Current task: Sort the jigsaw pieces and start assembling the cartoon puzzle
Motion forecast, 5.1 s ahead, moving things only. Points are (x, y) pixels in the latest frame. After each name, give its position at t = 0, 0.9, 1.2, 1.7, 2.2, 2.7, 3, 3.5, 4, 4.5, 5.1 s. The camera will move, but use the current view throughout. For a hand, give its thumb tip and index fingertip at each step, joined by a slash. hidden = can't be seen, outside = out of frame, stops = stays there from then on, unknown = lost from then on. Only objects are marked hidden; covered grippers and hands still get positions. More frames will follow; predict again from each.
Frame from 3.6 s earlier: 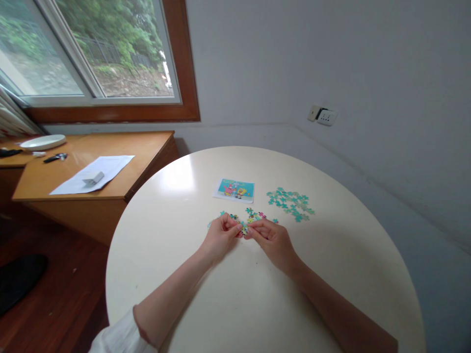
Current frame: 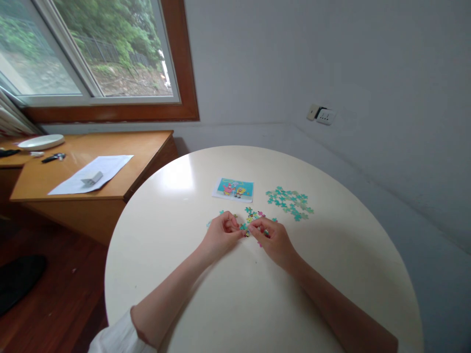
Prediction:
joined teal and yellow jigsaw pieces: (245, 229) (240, 263) (240, 263) (239, 262) (239, 259) (242, 254) stops
left hand: (252, 232)/(236, 228) (229, 220)/(227, 219) (229, 220)/(227, 218) (227, 218)/(226, 217) (223, 216)/(221, 215) (219, 215)/(219, 215) (223, 223)/(224, 222) (233, 231)/(232, 229) (220, 218)/(222, 216) (225, 219)/(226, 209) (212, 217)/(215, 219)
right hand: (249, 226)/(249, 231) (240, 256)/(241, 261) (239, 257)/(241, 260) (238, 259)/(238, 251) (238, 266)/(237, 257) (243, 244)/(243, 244) (258, 217)/(257, 222) (256, 220)/(250, 229) (275, 203)/(270, 208) (268, 210)/(262, 208) (259, 226)/(254, 216)

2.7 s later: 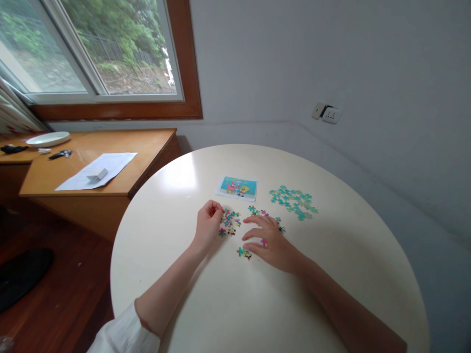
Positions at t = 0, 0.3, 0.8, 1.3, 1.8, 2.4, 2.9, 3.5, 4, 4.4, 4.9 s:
left hand: (222, 213)/(222, 212) (225, 220)/(226, 220) (236, 229)/(234, 227) (222, 216)/(225, 214) (227, 217)/(229, 207) (215, 215)/(217, 217) (223, 215)/(228, 215) (232, 225)/(230, 221) (231, 226)/(230, 223) (230, 226)/(231, 224) (233, 224)/(230, 224)
right hand: (246, 242)/(245, 242) (261, 215)/(260, 221) (259, 219)/(253, 228) (279, 202)/(273, 207) (271, 209)/(266, 206) (261, 225)/(257, 215) (261, 224)/(257, 216) (260, 225)/(255, 217) stops

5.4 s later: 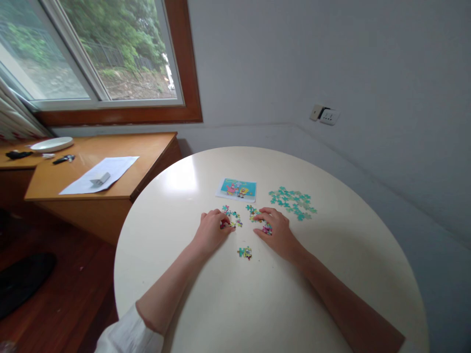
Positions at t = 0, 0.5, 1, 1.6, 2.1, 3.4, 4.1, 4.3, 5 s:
yellow, white and black jigsaw piece: (233, 225) (233, 225) (234, 225) (234, 224) (235, 221) (244, 230) (247, 235) (247, 234) (253, 221)
left hand: (234, 228)/(230, 226) (232, 228)/(230, 226) (231, 228)/(232, 225) (231, 226)/(233, 225) (230, 222)/(235, 223) (240, 232)/(245, 226) (241, 232)/(246, 226) (242, 232)/(246, 226) (245, 254)/(247, 249)
right hand: (257, 228)/(253, 220) (258, 228)/(253, 221) (257, 229)/(253, 221) (257, 229)/(253, 221) (257, 228)/(253, 221) (250, 229)/(247, 230) (245, 238)/(243, 230) (245, 237)/(244, 231) (253, 222)/(251, 219)

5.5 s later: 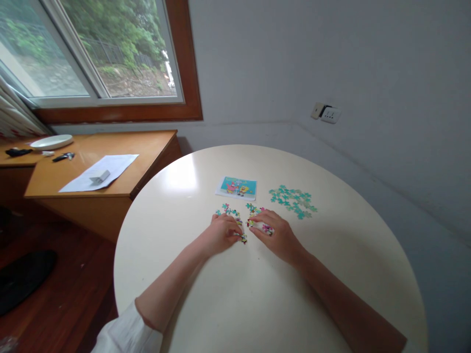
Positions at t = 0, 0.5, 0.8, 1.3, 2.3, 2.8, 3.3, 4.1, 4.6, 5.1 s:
yellow, white and black jigsaw piece: (250, 224) (244, 244) stops
left hand: (241, 239)/(243, 240) (238, 236)/(241, 239) (237, 236)/(241, 240) (237, 236)/(241, 239) (237, 236)/(241, 240) (237, 236)/(241, 240) (237, 236)/(240, 239) (233, 222)/(236, 226) (218, 209)/(224, 208) (214, 204)/(218, 203)
right hand: (252, 226)/(249, 222) (246, 248)/(243, 243) (245, 249)/(243, 244) (247, 249)/(244, 245) (247, 248)/(243, 245) (255, 241)/(244, 247) stops

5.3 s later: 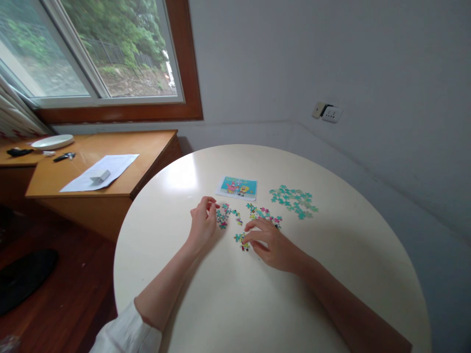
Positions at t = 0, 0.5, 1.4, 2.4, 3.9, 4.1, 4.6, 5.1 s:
yellow-green jigsaw piece: (253, 217) (253, 217) (253, 217) (250, 220) (252, 228) (252, 226) stops
left hand: (213, 204)/(217, 203) (215, 206)/(220, 207) (217, 210)/(223, 213) (218, 212)/(223, 215) (220, 213)/(225, 218) (220, 213)/(224, 218) (220, 214)/(225, 218) (237, 215)/(234, 219)
right hand: (254, 240)/(243, 246) (256, 234)/(248, 240) (262, 222)/(251, 218) (254, 227)/(247, 226) (255, 227)/(250, 227) (255, 225)/(250, 227) (258, 221)/(255, 226) (256, 221)/(251, 226)

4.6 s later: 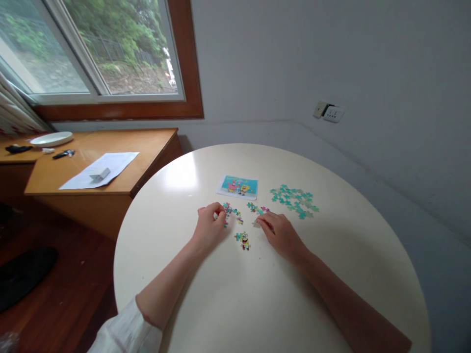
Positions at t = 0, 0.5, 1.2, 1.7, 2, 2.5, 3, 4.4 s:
yellow-green jigsaw piece: (256, 224) (253, 223) (249, 226) stops
left hand: (221, 213)/(225, 218) (238, 214)/(235, 218) (245, 221)/(247, 225) (247, 227)/(240, 225) (249, 230)/(239, 225) (249, 228)/(241, 224) (249, 229)/(243, 226) (249, 224)/(242, 229)
right hand: (259, 220)/(256, 225) (257, 221)/(252, 225) (255, 224)/(246, 223) (254, 226)/(246, 223) (251, 227)/(247, 226) (252, 226)/(250, 228) (254, 225)/(251, 227) (253, 227)/(252, 234)

